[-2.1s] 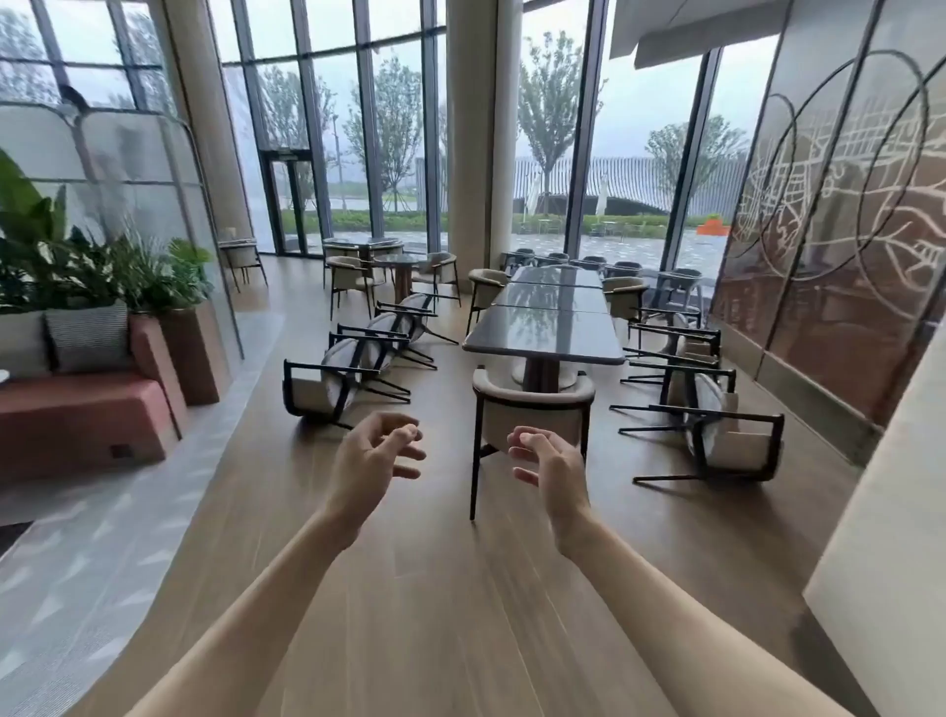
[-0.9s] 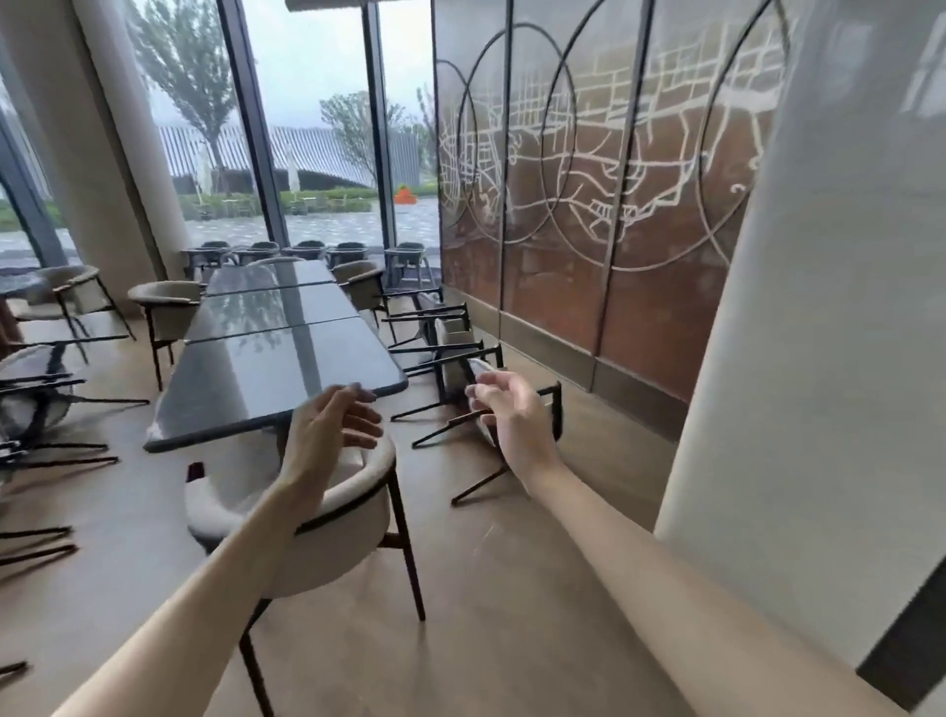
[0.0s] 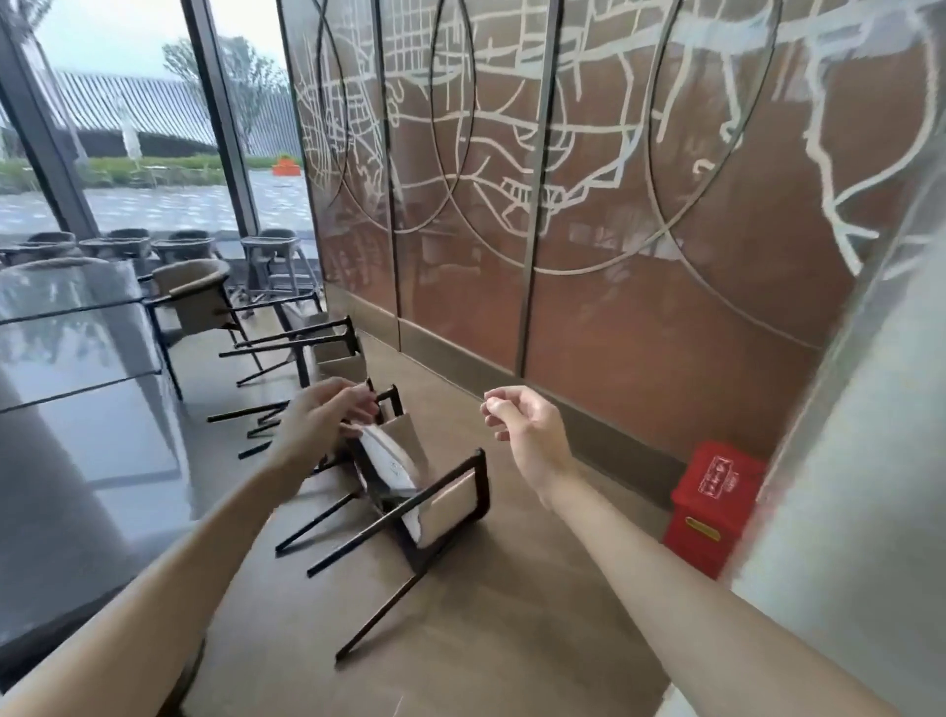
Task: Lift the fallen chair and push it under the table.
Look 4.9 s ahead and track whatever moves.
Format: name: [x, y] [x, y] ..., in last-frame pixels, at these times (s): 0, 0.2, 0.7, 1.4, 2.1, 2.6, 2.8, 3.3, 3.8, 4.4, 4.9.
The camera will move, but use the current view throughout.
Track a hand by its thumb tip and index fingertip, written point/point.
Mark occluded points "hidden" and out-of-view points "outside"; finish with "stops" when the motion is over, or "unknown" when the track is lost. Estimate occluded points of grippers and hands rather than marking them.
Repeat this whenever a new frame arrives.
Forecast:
beige armchair with black legs: [405, 488] [405, 488] [405, 488] [405, 488] [405, 488] [405, 488] [405, 488] [405, 488] [411, 516] [407, 482] [411, 423]
left hand: [362, 395]/[375, 409] [416, 343]/[425, 353] [449, 307]/[455, 310] [432, 281]/[438, 284] [408, 335]/[412, 335] [442, 380]/[444, 377] [448, 408]/[452, 408] [454, 468]/[461, 473] [457, 498]/[463, 510] [458, 471]/[465, 480] [461, 420]/[472, 422]
right hand: [492, 407]/[481, 409] [512, 362]/[505, 362] [532, 305]/[527, 305] [483, 277]/[481, 278] [416, 312]/[416, 314] [424, 364]/[427, 363] [428, 393]/[431, 390] [440, 462]/[446, 464] [433, 482]/[439, 489] [436, 455]/[443, 454] [439, 406]/[450, 405]

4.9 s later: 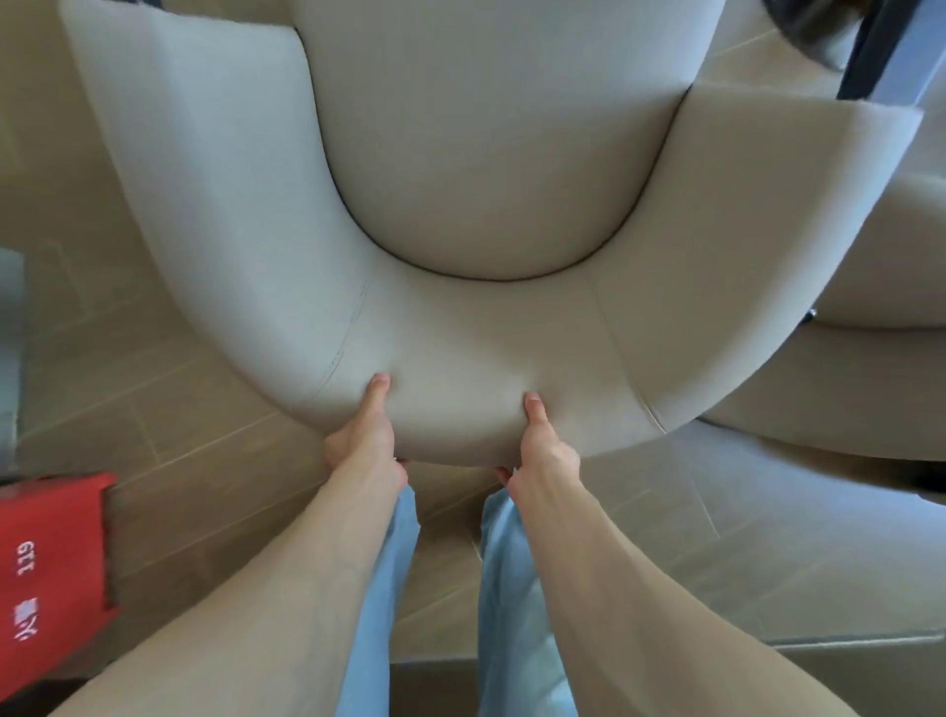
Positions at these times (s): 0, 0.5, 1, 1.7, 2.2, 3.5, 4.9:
beige armchair with black legs: [488, 229] [488, 94] outside outside outside [511, 36] [511, 36]
left hand: [392, 368]/[380, 409] [384, 212]/[345, 286] [430, 135]/outside [439, 16]/outside [438, 3]/outside outside [745, 393]/[733, 406]
right hand: [524, 386]/[527, 440] [462, 368]/[495, 244] [504, 142]/[516, 29] [493, 25]/outside [501, 18]/outside outside [771, 411]/[745, 422]

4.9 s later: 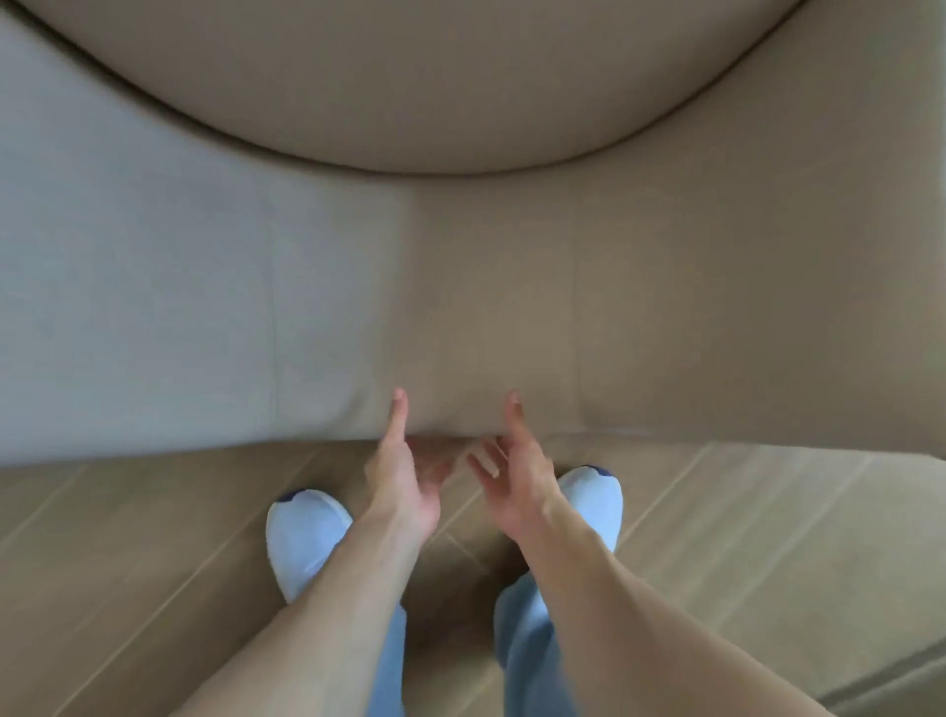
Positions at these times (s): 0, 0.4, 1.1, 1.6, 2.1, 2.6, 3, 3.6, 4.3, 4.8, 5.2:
left hand: [410, 382]/[436, 405] [366, 390]/[362, 398] [205, 655]/[207, 668] unknown
right hand: [500, 393]/[484, 421] [511, 395]/[517, 393] [722, 596]/[710, 637] unknown

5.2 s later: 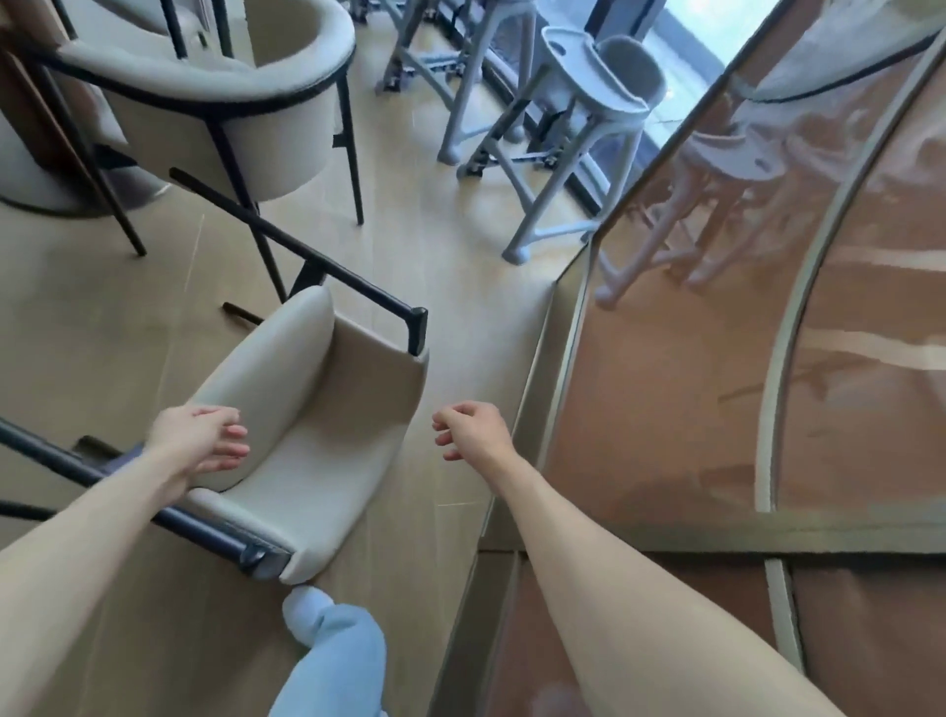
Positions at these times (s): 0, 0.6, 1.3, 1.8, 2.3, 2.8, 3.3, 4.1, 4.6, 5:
beige armchair with black legs: [296, 421] [296, 421] [296, 421] [296, 421] [289, 422] [295, 435] [295, 426] [288, 432] [248, 418] [199, 377]
left hand: [237, 415]/[241, 413] [215, 396]/[220, 398] [322, 444]/[338, 456] [341, 482]/[365, 499] [343, 483]/[361, 498] [343, 480]/[359, 501] [349, 483]/[357, 513] [345, 479]/[355, 502] [305, 479]/[320, 488] [260, 439]/[273, 466]
right hand: [440, 419]/[434, 426] [315, 346]/[314, 356] [346, 435]/[353, 437] [363, 463]/[374, 482] [365, 451]/[371, 465] [371, 449]/[371, 461] [374, 443]/[381, 453] [372, 438]/[375, 450] [345, 436]/[360, 450] [303, 398]/[329, 418]

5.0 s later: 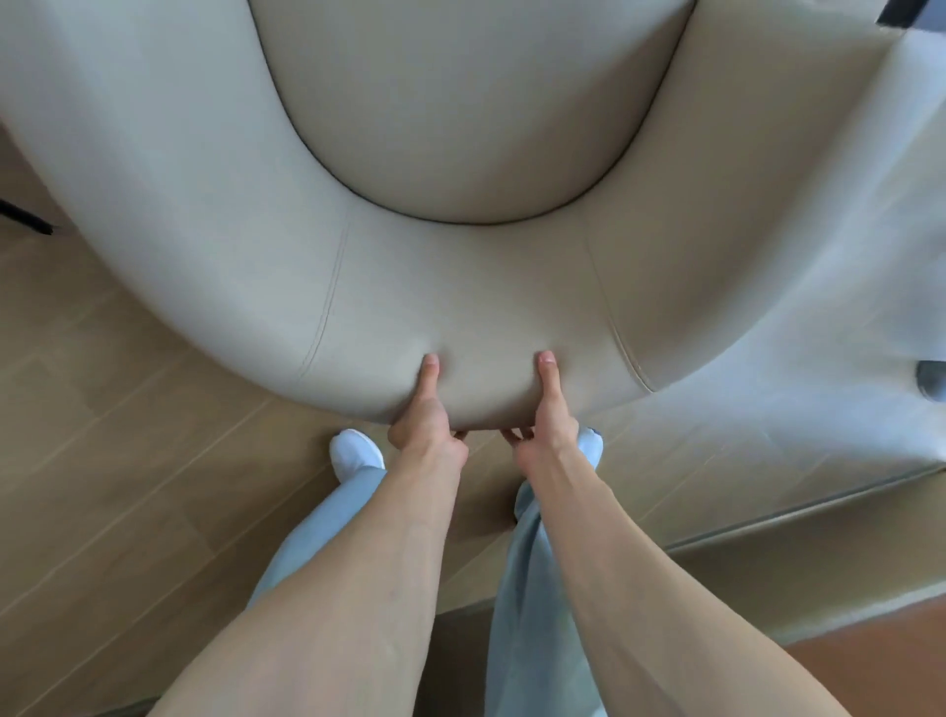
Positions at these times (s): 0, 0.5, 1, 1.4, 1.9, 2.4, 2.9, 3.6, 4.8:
beige armchair with black legs: [466, 192] [467, 66] outside outside outside outside outside outside hidden
left hand: [444, 349]/[428, 382] [474, 297]/[449, 375] [489, 65]/[436, 178] outside outside outside unknown
right hand: [535, 350]/[535, 391] [587, 298]/[600, 357] [613, 71]/[629, 157] outside outside outside unknown

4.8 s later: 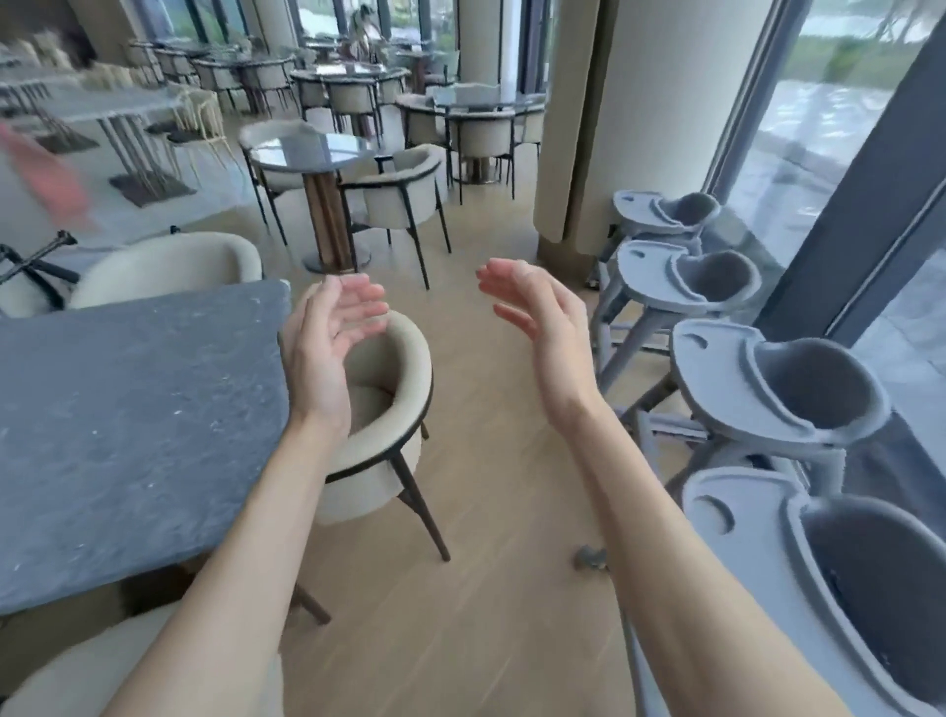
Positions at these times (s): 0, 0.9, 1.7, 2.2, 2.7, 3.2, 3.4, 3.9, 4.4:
left hand: [333, 283]/[368, 285] [355, 137]/[362, 143] [285, 138]/[290, 136] [208, 107]/[212, 105] [139, 92]/[139, 89] [70, 91]/[71, 93] [41, 105]/[41, 108] [71, 165]/[68, 164] [118, 214]/[115, 213]
right hand: [517, 268]/[483, 268] [414, 113]/[402, 118] [303, 111]/[296, 116] [240, 92]/[232, 94] [159, 85]/[153, 87] [89, 82]/[86, 87] [51, 94]/[49, 96] [29, 147]/[32, 150] [85, 213]/[90, 214]

